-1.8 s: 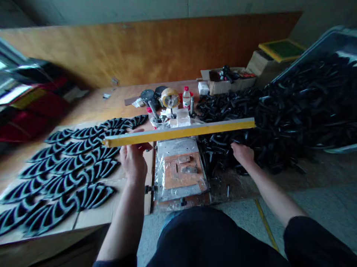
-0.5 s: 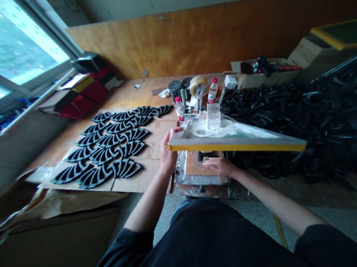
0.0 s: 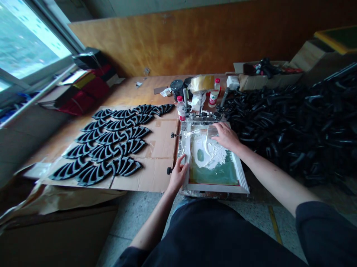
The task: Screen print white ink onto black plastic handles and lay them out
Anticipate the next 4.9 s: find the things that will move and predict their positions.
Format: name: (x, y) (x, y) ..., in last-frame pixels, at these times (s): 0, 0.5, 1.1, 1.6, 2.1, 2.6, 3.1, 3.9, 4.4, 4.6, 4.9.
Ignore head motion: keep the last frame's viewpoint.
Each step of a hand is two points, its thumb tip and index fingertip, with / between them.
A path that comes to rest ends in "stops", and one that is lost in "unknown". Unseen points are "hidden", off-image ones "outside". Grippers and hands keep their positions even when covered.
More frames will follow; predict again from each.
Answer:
hinged screen printing frame with yellow edge: (213, 156) (213, 157) (214, 157) (213, 157) (212, 157) (213, 157) (230, 121) (231, 120) (235, 118) (233, 128) (215, 156)
small clear squeegee: (213, 135) (207, 143) (203, 147) (207, 150) (205, 161) (207, 156) (205, 107) stops
black plastic handle: (206, 155) (206, 155) (206, 155) (206, 155) (206, 155) (206, 155) (206, 155) (162, 158) stops
black plastic handle: hidden hidden hidden hidden hidden hidden hidden (227, 150) (202, 155) (202, 155) hidden
left hand: (188, 163)/(184, 156) (187, 163)/(185, 158) (187, 163)/(185, 158) (188, 164)/(185, 159) (188, 165)/(186, 159) (188, 164)/(185, 159) (171, 119)/(184, 118) (166, 162)/(164, 166) (169, 123)/(175, 123) (175, 118)/(185, 122) (186, 156)/(187, 153)
right hand: (213, 136)/(211, 126) (210, 144)/(210, 143) (205, 148)/(204, 148) (210, 153)/(208, 153) (213, 163)/(209, 166) (209, 159)/(204, 159) unknown

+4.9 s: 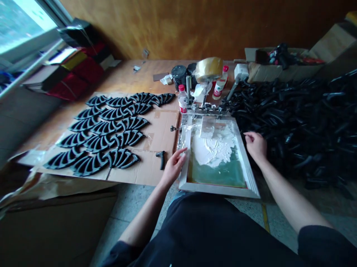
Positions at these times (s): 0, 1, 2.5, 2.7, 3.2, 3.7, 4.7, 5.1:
hinged screen printing frame with yellow edge: (216, 154) (213, 153) (243, 113) (243, 113) (217, 152) (210, 152) (235, 129) (242, 115)
small clear squeegee: (208, 128) (211, 159) (213, 98) (213, 98) (213, 98) (208, 158) (218, 102) (218, 102)
black plastic handle: hidden hidden (225, 146) (204, 154) hidden hidden (208, 154) (199, 157)
left hand: (186, 154)/(188, 150) (188, 158)/(185, 150) (160, 158)/(155, 165) (163, 138)/(164, 144) (184, 147)/(187, 143) (189, 157)/(186, 150) (177, 120)/(187, 120) (200, 155)/(206, 161)
right hand: (237, 135)/(235, 130) (210, 157)/(204, 157) (227, 150)/(225, 145) (211, 154)/(204, 152) (239, 135)/(236, 132) (213, 156)/(207, 157) (245, 120)/(243, 123) (204, 159)/(205, 160)

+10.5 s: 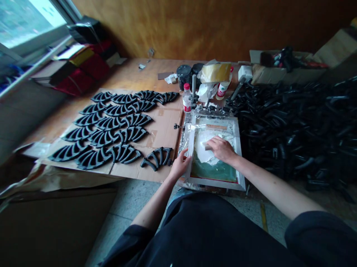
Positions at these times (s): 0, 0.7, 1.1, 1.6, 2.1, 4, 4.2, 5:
hinged screen printing frame with yellow edge: (214, 151) (216, 151) (234, 140) (232, 119) stops
small clear squeegee: (209, 145) (213, 140) (218, 105) stops
black plastic handle: hidden hidden hidden (200, 149) (139, 173) hidden hidden hidden
left hand: (190, 157)/(188, 150) (190, 156)/(188, 149) (179, 123)/(193, 127) (202, 151)/(205, 157) (146, 168)/(152, 175) (171, 118)/(166, 112) (171, 134)/(169, 128) (182, 121)/(182, 119)
right hand: (211, 148)/(209, 148) (211, 144)/(206, 139) (253, 113)/(251, 114) (205, 153)/(208, 154) (163, 159)/(168, 157) unknown

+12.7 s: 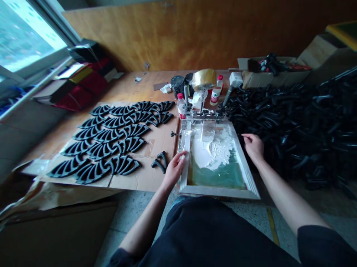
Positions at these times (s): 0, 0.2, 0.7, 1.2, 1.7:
hinged screen printing frame with yellow edge: (214, 156) (213, 156) (212, 157) (215, 157) (235, 124)
small clear squeegee: (208, 132) (209, 135) (212, 156) (208, 132) (208, 132)
left hand: (185, 156)/(187, 153) (188, 161)/(185, 154) (188, 161)/(186, 155) (187, 158)/(184, 151) (182, 130)/(191, 131)

